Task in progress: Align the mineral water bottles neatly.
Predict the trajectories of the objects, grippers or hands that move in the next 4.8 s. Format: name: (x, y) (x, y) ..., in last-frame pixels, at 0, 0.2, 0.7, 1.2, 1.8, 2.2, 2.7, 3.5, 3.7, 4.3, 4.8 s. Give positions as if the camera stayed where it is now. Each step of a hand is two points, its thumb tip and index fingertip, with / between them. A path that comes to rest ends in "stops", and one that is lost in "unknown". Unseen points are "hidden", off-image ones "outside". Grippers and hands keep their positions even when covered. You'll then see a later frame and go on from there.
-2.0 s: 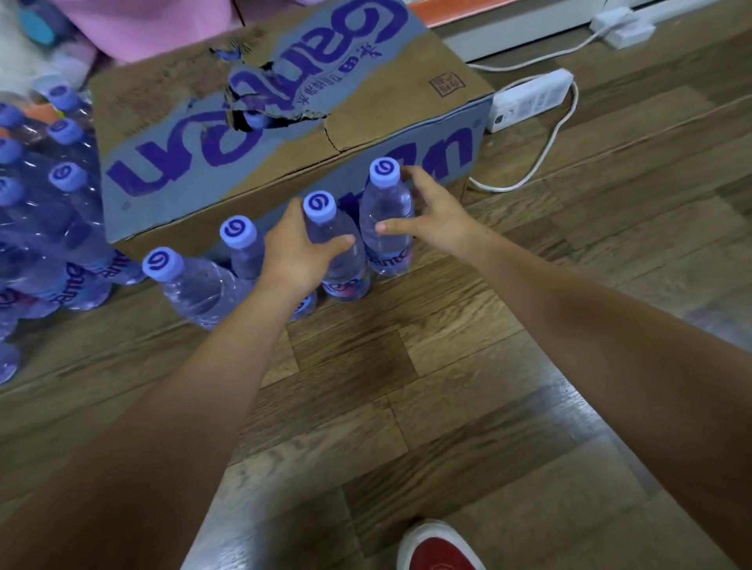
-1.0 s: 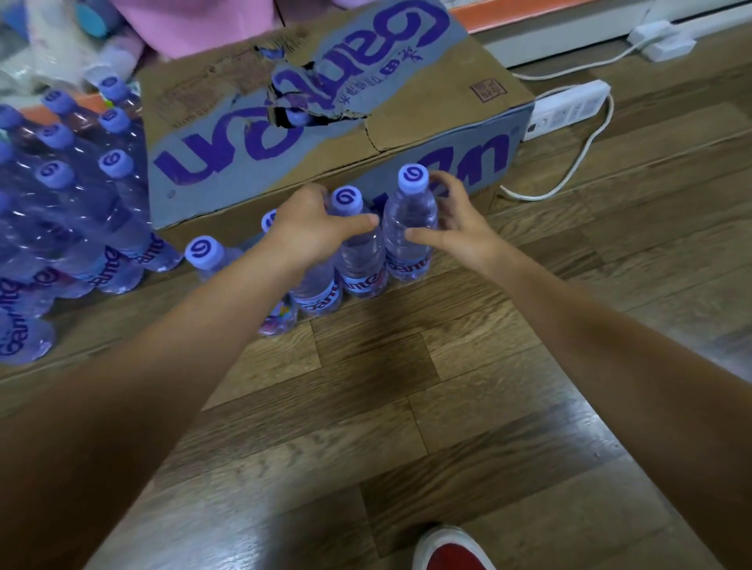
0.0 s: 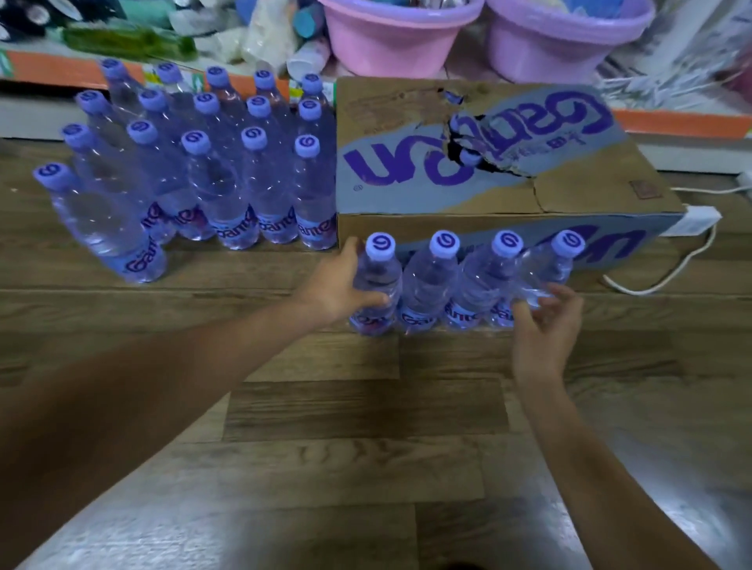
water bottle with blue cap: (103, 227) (103, 227) (103, 227) (74, 216) (62, 233) (46, 281) (657, 146) (654, 316) (632, 315) (585, 285) (595, 278)
water bottle with blue cap: (314, 195) (314, 195) (314, 195) (292, 176) (300, 199) (259, 222) outside (705, 330) (676, 326) (631, 284) (626, 280)
left hand: (389, 294)/(365, 249) (391, 288)/(357, 256) (391, 302)/(342, 260) (112, 236)/(55, 229) (129, 244)/(73, 227) (109, 276)/(75, 271) (670, 183)/(643, 127) (635, 352)/(603, 299) (641, 356)/(570, 310) (581, 328)/(546, 324) (578, 317)/(578, 312)
right hand: (513, 298)/(539, 278) (491, 286)/(537, 254) (429, 361)/(433, 343) (261, 192)/(309, 165) (286, 184)/(322, 172) (245, 186)/(294, 173) outside (695, 351)/(728, 315) (665, 350)/(676, 319) (618, 318)/(630, 279) (619, 309)/(624, 274)

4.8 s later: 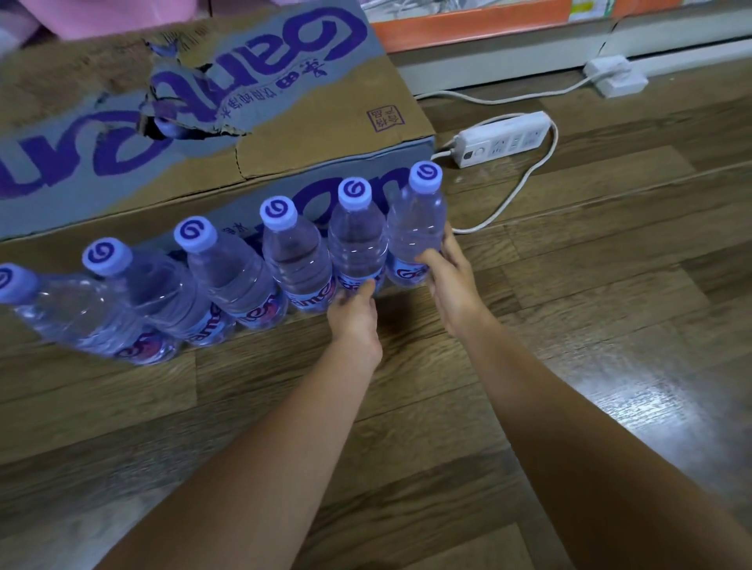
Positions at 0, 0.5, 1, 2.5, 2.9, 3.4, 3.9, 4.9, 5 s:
water bottle with blue cap: outside outside outside outside (39, 408) (83, 388) (95, 378) stops
water bottle with blue cap: outside outside outside outside (129, 386) (154, 371) (167, 355) (140, 365) (140, 365)
left hand: (376, 281)/(366, 278) (301, 434)/(296, 432) outside outside (44, 444)/(42, 355) (96, 429)/(58, 341) (106, 427)/(78, 352) outside outside
right hand: (416, 261)/(419, 217) (440, 226)/(461, 193) outside outside (87, 406)/(106, 356) (121, 408)/(159, 320) (157, 400)/(164, 313) outside outside

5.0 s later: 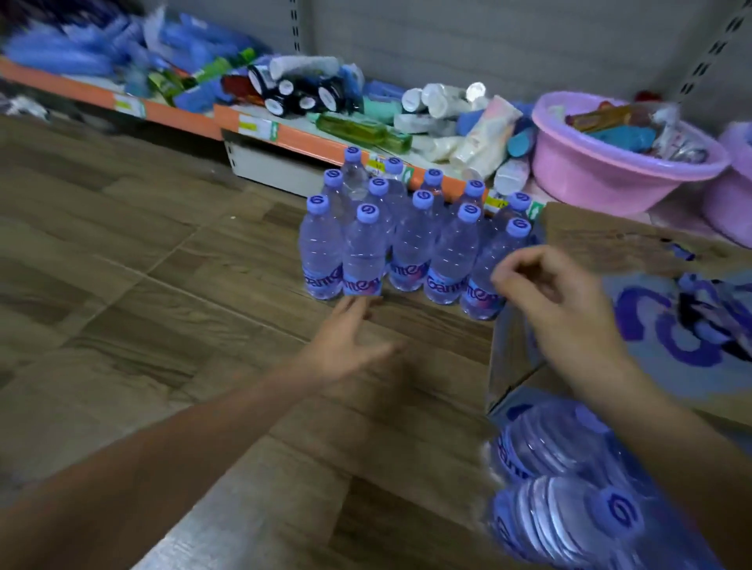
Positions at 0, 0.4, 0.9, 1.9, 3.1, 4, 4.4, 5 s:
water bottle with blue cap: (321, 248) (320, 244) (324, 243) outside (710, 563) (699, 563) outside outside
water bottle with blue cap: (364, 251) (363, 252) (369, 259) outside outside outside outside outside
left hand: (408, 349)/(387, 301) (334, 242)/(318, 214) (335, 246)/(321, 213) outside outside outside outside (392, 241)/(390, 236)
right hand: (484, 278)/(493, 282) (345, 242)/(377, 219) (344, 259)/(375, 234) outside outside outside outside (512, 280)/(522, 271)

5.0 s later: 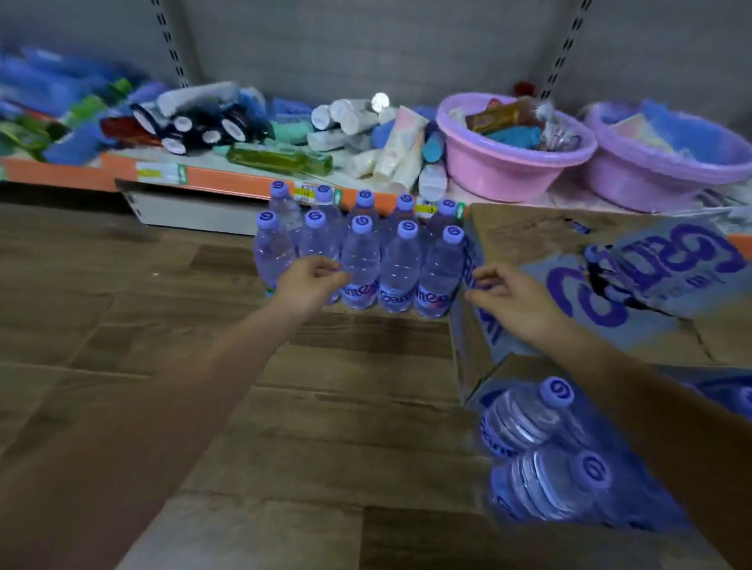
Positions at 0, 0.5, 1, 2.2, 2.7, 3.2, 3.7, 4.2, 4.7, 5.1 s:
water bottle with blue cap: (401, 267) (404, 264) (397, 296) outside outside outside outside outside stops
water bottle with blue cap: (442, 273) (440, 270) (432, 308) outside outside outside outside outside stops
left hand: (348, 276)/(343, 270) (421, 250)/(408, 232) (416, 299)/(399, 271) outside outside outside outside outside (352, 317)/(332, 318) (319, 236)/(314, 232)
right hand: (465, 292)/(470, 280) (429, 253)/(456, 239) (418, 304)/(447, 279) outside outside outside outside outside (575, 361)/(562, 315) (382, 274)/(387, 260)

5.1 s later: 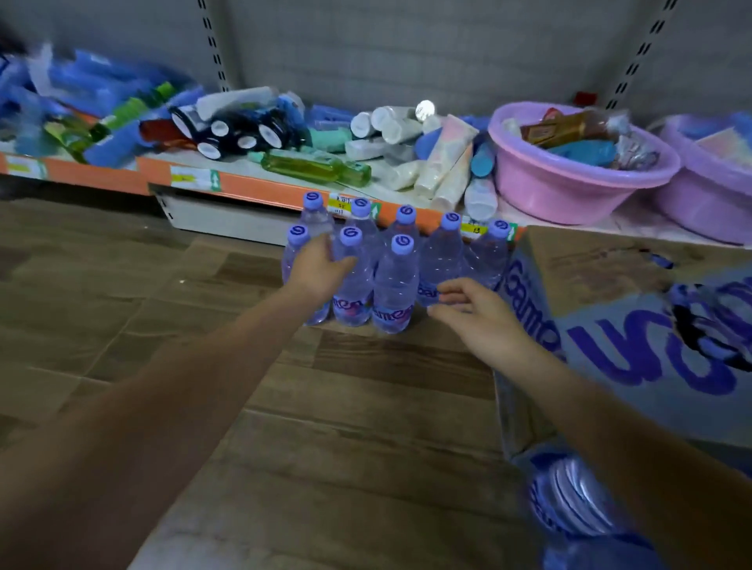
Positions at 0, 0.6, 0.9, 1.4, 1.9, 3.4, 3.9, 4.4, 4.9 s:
water bottle with blue cap: (351, 279) (361, 291) (353, 353) outside outside outside outside outside outside
water bottle with blue cap: (396, 283) (401, 289) (399, 380) outside outside outside outside stops
left hand: (354, 258)/(349, 254) (370, 302)/(357, 260) (370, 377)/(350, 335) outside outside outside outside outside outside
right hand: (424, 307)/(431, 291) (383, 289)/(415, 257) (376, 391)/(406, 339) outside outside outside outside outside outside

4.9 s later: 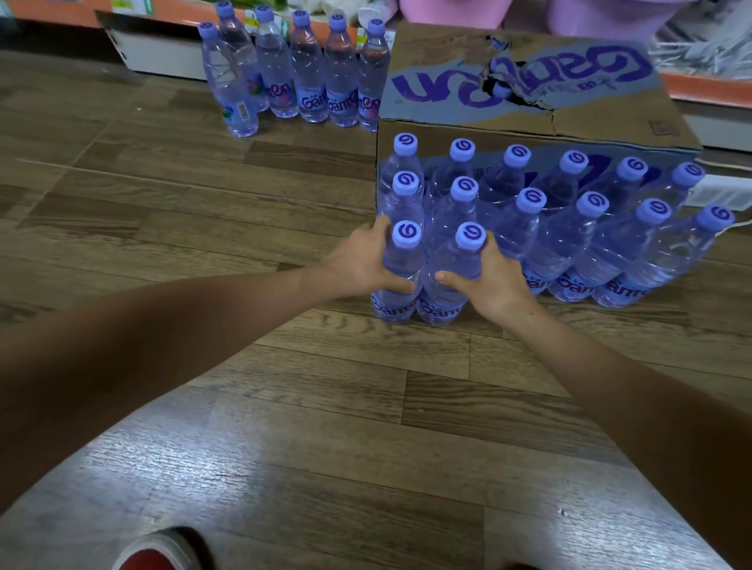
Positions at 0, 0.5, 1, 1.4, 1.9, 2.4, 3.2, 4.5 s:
water bottle with blue cap: (228, 81) (228, 81) (228, 81) (228, 81) (228, 81) (228, 80) (261, 136) (560, 323)
water bottle with blue cap: (372, 76) (372, 76) (372, 76) (372, 76) (372, 76) (372, 74) (331, 93) (613, 338)
left hand: (414, 290)/(393, 236) (410, 290)/(391, 236) (403, 293)/(393, 235) (295, 159)/(271, 144) (228, 86)/(220, 86) (231, 55)/(214, 46) (271, 93)/(265, 111) (602, 346)/(604, 295)
right hand: (434, 270)/(465, 233) (433, 271)/(467, 233) (457, 253)/(487, 209) (506, 173)/(508, 150) (337, 60)/(334, 43) (344, 43)/(374, 45) (306, 62)/(329, 42) (623, 348)/(645, 302)

